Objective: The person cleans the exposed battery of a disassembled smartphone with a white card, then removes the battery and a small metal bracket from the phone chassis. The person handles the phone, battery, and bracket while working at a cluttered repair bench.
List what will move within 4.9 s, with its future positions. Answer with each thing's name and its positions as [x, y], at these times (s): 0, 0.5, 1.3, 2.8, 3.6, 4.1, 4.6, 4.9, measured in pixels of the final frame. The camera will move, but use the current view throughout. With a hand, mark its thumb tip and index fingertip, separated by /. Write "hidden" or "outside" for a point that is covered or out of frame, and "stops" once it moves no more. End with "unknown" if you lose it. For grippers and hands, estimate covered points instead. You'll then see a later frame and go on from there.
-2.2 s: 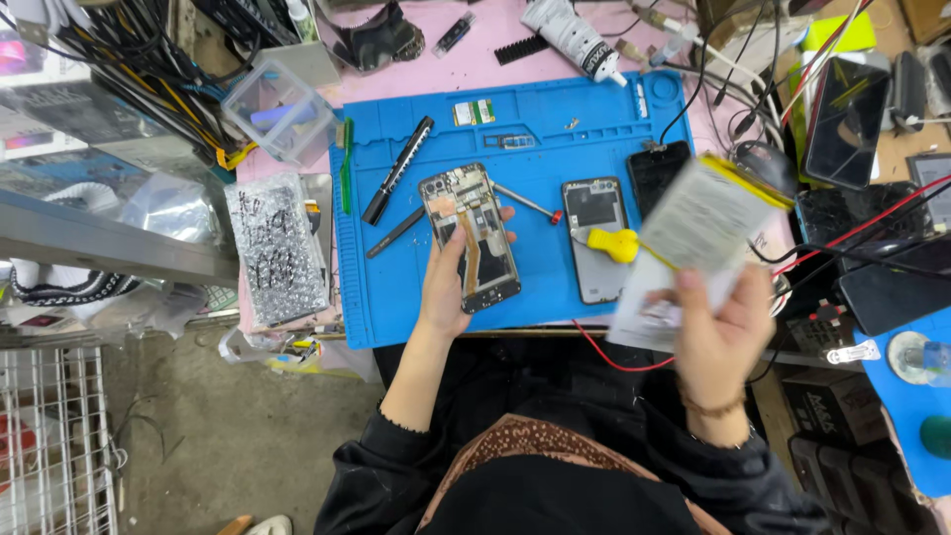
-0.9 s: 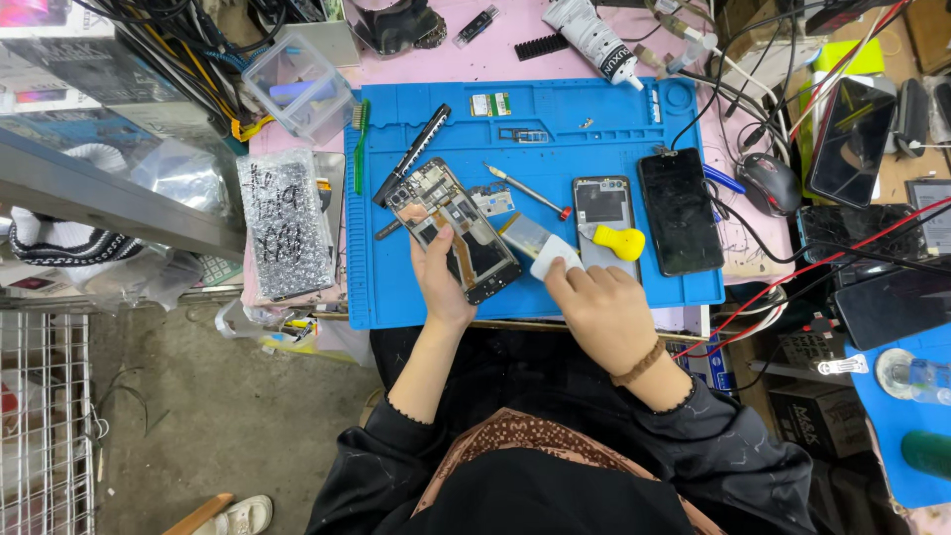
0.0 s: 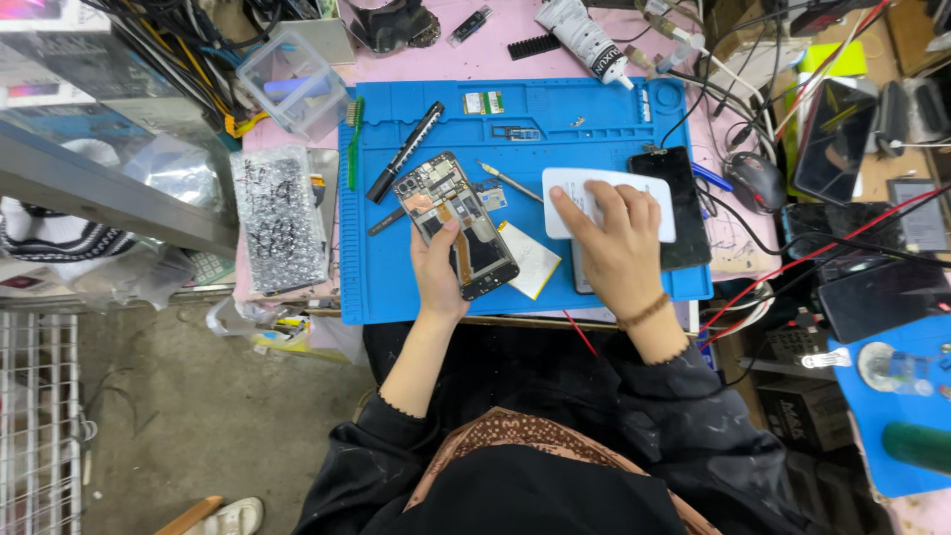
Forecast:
white phone battery with yellow edges: [526, 260] [526, 260] [526, 260] [529, 245] [507, 247] [499, 242] stops
left hand: [451, 221]/[444, 194] [454, 219]/[448, 190] [452, 225]/[443, 196] [457, 223]/[456, 194] [413, 216]/[465, 183] [414, 218]/[469, 184] [424, 220]/[480, 190] [420, 217]/[477, 187]
right hand: [582, 223]/[551, 186] outside [587, 527]/[557, 525] [544, 270]/[536, 252] [525, 244]/[521, 234] [469, 274]/[467, 272] [499, 223]/[501, 219] [506, 225]/[507, 223]

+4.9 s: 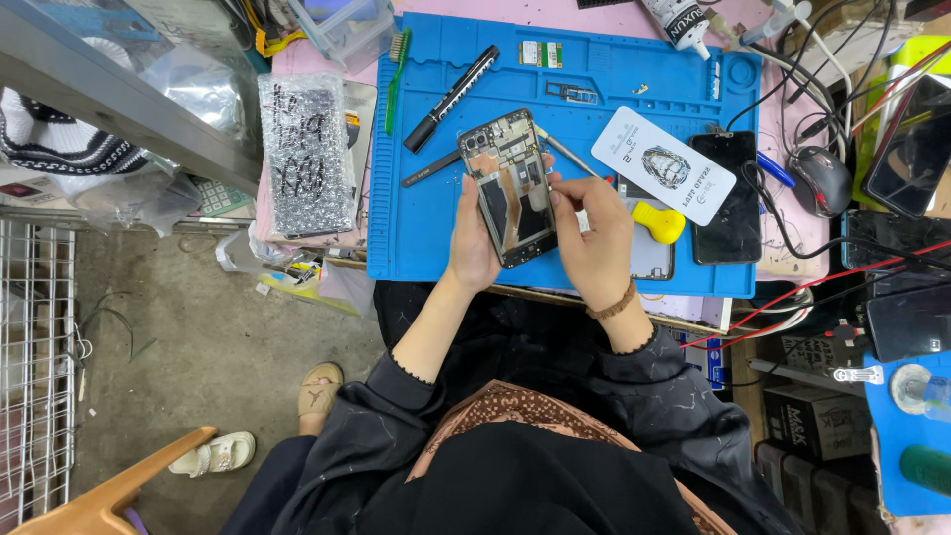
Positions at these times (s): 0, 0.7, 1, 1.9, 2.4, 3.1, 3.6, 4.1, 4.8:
opened smartphone chassis: [508, 189] [507, 184] [506, 183] [521, 196] [522, 200] [509, 208] stops
left hand: [462, 172]/[527, 148] [451, 171]/[521, 142] [451, 170]/[521, 144] [483, 174]/[534, 168] [480, 180]/[524, 163] [515, 193]/[503, 161] [517, 204]/[506, 154] stops
right hand: [554, 195]/[555, 192] [511, 250]/[512, 224] [509, 247]/[508, 227] [509, 212]/[500, 187] [513, 196]/[515, 191] [593, 199]/[592, 170] [541, 200]/[541, 191] [532, 193]/[533, 188] [528, 204]/[542, 197]

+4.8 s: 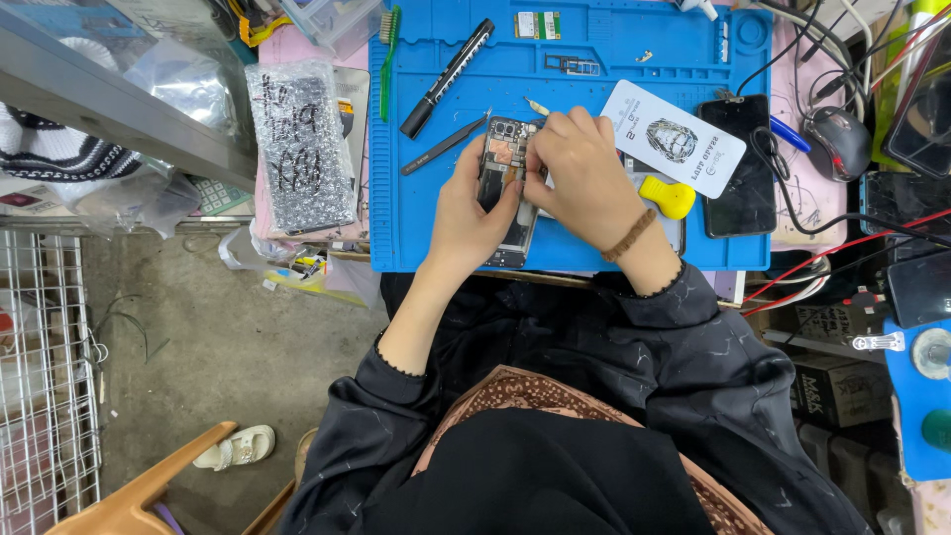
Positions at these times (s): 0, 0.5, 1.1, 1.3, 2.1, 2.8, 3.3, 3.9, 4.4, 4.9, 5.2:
opened smartphone chassis: [507, 192] [514, 193] [514, 195] [513, 196] [513, 195] [513, 196] [511, 197] [510, 203] [510, 203] [511, 204] [518, 208]
left hand: [519, 184]/[499, 130] [520, 185]/[505, 134] [520, 186]/[505, 155] [521, 189]/[504, 160] [521, 189]/[503, 162] [521, 190]/[504, 162] [499, 182]/[503, 163] [489, 176]/[504, 168] [502, 183]/[499, 181] [499, 194]/[498, 191] [501, 195]/[501, 191]
right hand: [528, 183]/[542, 176] [536, 193]/[529, 171] [531, 184]/[528, 173] [527, 174]/[528, 172] [528, 168]/[526, 170] [537, 188]/[526, 167] [519, 189]/[522, 180] [521, 188]/[524, 179] [537, 188]/[529, 180] [544, 213]/[536, 200] [575, 185]/[580, 142]

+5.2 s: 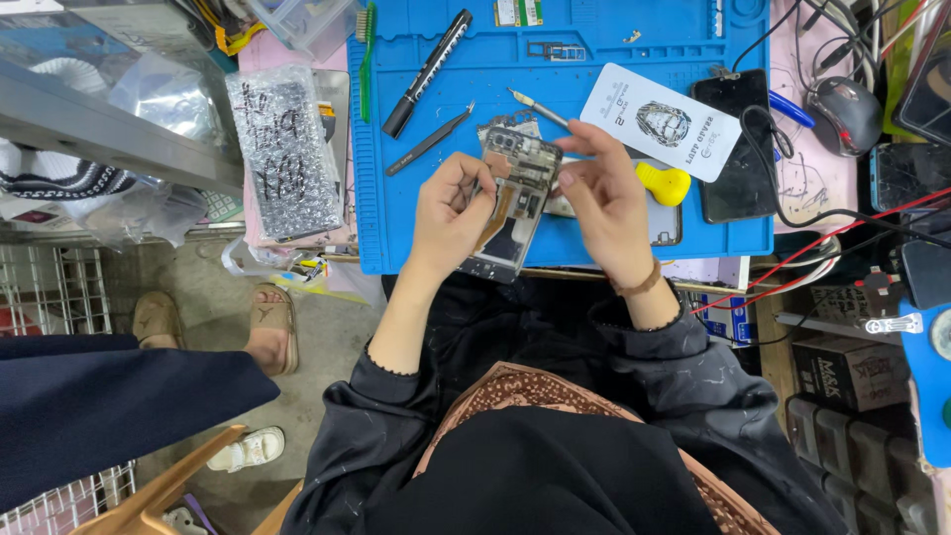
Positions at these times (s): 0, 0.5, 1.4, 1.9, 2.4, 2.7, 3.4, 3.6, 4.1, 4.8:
opened smartphone chassis: [507, 204] [531, 131] [520, 168] [540, 150] [546, 155] [555, 155] [575, 164] [578, 164] [539, 155] [535, 157]
left hand: [490, 191]/[490, 186] [516, 245]/[491, 128] [455, 190]/[557, 130] [474, 151]/[566, 126] [486, 172]/[571, 132] [492, 179]/[579, 137] [513, 193]/[595, 150] [527, 200]/[591, 150] [545, 211]/[545, 145] [549, 201]/[537, 145]
right hand: [563, 178]/[566, 133] [584, 193]/[609, 125] [581, 280]/[600, 261] [592, 257]/[593, 242] [587, 262]/[596, 243] [593, 260]/[598, 243] [552, 279]/[548, 245] [555, 268]/[553, 249] [560, 256]/[560, 239] [558, 246]/[565, 237]

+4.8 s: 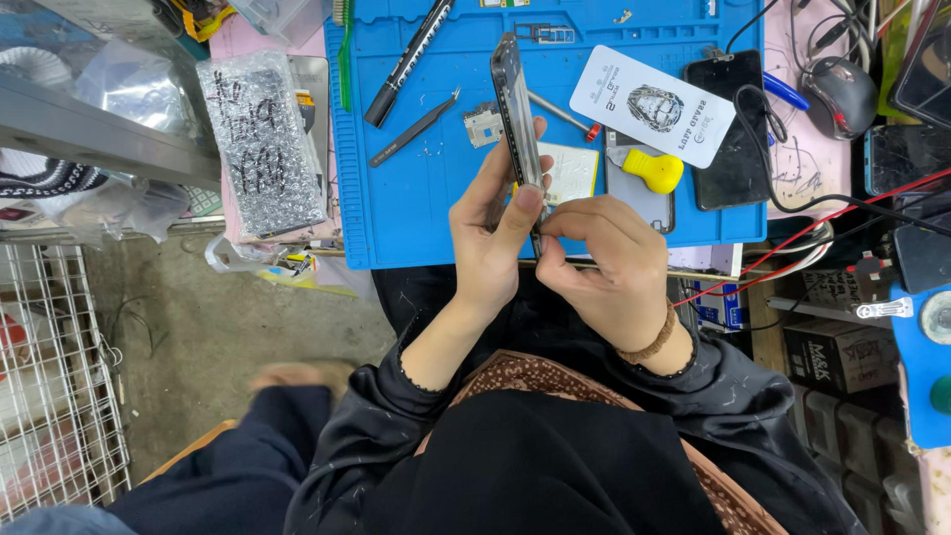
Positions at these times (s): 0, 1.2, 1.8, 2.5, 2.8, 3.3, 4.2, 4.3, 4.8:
opened smartphone chassis: [520, 146] [543, 164] [540, 162] [511, 159] [530, 167] [540, 172] [532, 169] [531, 166] [555, 184]
left hand: [536, 191]/[522, 132] [517, 174]/[557, 170] [521, 170]/[560, 160] [513, 180]/[516, 139] [490, 167]/[545, 165] [504, 174]/[540, 179] [513, 172]/[544, 179] [509, 178]/[544, 183] [529, 184]/[561, 201]
right hand: [546, 237]/[552, 228] [537, 237]/[536, 216] [537, 232]/[538, 219] [559, 215]/[566, 206] [554, 232]/[551, 214] [527, 239]/[525, 223] [535, 242]/[535, 225] [532, 238]/[534, 220] [547, 219]/[554, 200]

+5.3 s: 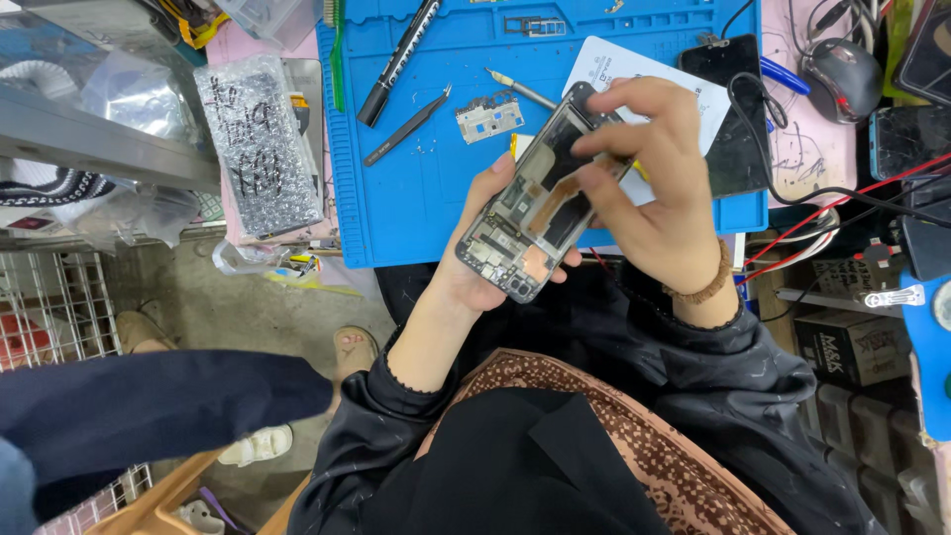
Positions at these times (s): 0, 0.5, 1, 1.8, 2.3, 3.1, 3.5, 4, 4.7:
opened smartphone chassis: [544, 193] [554, 161] [484, 184] [492, 194] [488, 199] [553, 298] [562, 306] [554, 306] [558, 293]
left hand: [497, 156]/[577, 183] [544, 241]/[459, 110] [435, 152]/[519, 141] [477, 156]/[526, 190] [441, 146]/[535, 165] [498, 266]/[601, 264] [510, 276]/[595, 267] [507, 247]/[547, 175] [557, 276]/[577, 200]
right hand: [582, 175]/[588, 147] [622, 150]/[633, 93] [534, 196]/[536, 133] [506, 165]/[534, 130] [538, 178]/[564, 97] [631, 275]/[633, 223] [606, 285]/[641, 226] [595, 269]/[611, 199] [590, 290]/[620, 223]

